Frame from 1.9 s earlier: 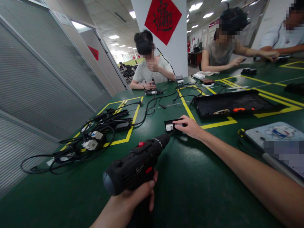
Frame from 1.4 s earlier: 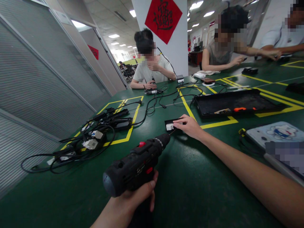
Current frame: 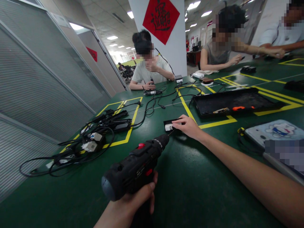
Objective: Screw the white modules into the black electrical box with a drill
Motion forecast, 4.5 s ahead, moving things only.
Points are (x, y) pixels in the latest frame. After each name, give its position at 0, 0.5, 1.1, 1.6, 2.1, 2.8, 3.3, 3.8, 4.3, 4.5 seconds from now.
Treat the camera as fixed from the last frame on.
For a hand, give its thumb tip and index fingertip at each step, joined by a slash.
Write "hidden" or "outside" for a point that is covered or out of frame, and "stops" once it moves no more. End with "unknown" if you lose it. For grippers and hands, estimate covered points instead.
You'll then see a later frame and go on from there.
left hand: (155, 179)/(157, 178) (154, 180)/(156, 179) (154, 180)/(157, 177) (154, 181)/(157, 182) (155, 181)/(158, 180) (155, 181)/(156, 176) (154, 180)/(159, 178) (157, 179)/(159, 177) (156, 178)/(158, 170) (157, 179)/(159, 171)

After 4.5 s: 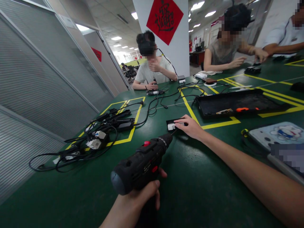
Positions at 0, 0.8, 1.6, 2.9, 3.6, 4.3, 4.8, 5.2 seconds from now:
black cordless drill: (142, 167) (146, 162) (144, 164) (197, 189) (193, 188) stops
left hand: (160, 176)/(162, 169) (160, 174)/(164, 174) (157, 176)/(161, 175) (177, 212)/(189, 167) (176, 137)/(175, 123) (177, 134)/(177, 126) stops
right hand: (176, 124)/(175, 122) (174, 126)/(172, 126) (174, 124)/(172, 125) (182, 118)/(179, 117) (183, 120)/(179, 118) (201, 104)/(183, 113) (208, 103)/(185, 110) (205, 102)/(192, 114)

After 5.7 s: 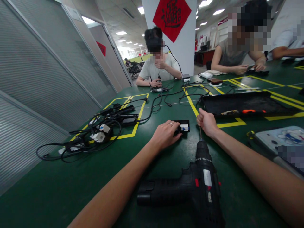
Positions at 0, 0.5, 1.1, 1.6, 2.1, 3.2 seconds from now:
small black retaining clip: hidden hidden (148, 136) (128, 145) (109, 155) (106, 159)
left hand: (181, 134)/(180, 126) (181, 134)/(181, 126) (150, 142)/(150, 133) (129, 149)/(132, 141) (111, 158)/(120, 151) (173, 134)/(177, 124)
right hand: (199, 108)/(204, 118) (200, 111)/(197, 119) (203, 116)/(201, 108) unknown

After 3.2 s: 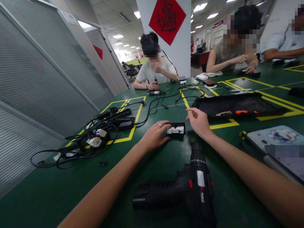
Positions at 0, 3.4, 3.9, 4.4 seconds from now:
black electrical box with white modules: (176, 129) hidden hidden (59, 192)
right hand: (189, 114)/(185, 112) (155, 159)/(155, 162) stops

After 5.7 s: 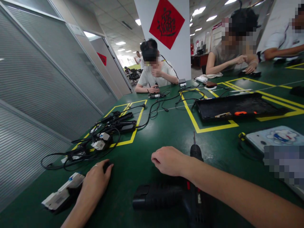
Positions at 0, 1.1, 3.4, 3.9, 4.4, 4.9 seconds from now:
black electrical box with white modules: (65, 194) hidden hidden hidden (93, 175) (163, 137)
right hand: (156, 161)/(158, 164) (156, 162)/(158, 165) (156, 161)/(158, 165) (155, 162)/(158, 165) (154, 160)/(154, 164) (169, 128)/(168, 125)

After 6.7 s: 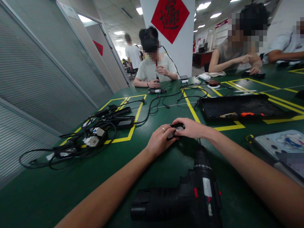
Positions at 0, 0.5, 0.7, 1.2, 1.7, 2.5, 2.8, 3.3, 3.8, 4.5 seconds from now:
black cordless drill: (196, 195) (196, 195) (196, 195) (196, 195) (196, 195) (196, 195) (196, 195) (195, 195) (132, 171) (120, 164)
left hand: (177, 139)/(177, 131) (178, 139)/(177, 131) (178, 139)/(177, 130) (177, 139)/(177, 132) (177, 139)/(177, 130) (177, 137)/(178, 126) (170, 143)/(173, 135) (182, 216)/(187, 172) (150, 193)/(156, 160) (121, 183)/(142, 164)
right hand: (176, 133)/(172, 125) (175, 132)/(171, 126) (175, 132)/(170, 126) (175, 133)/(171, 126) (174, 132)/(171, 127) (176, 130)/(174, 125) (175, 131)/(174, 124) (186, 113)/(184, 113) (200, 111)/(195, 112) (177, 132)/(177, 122)

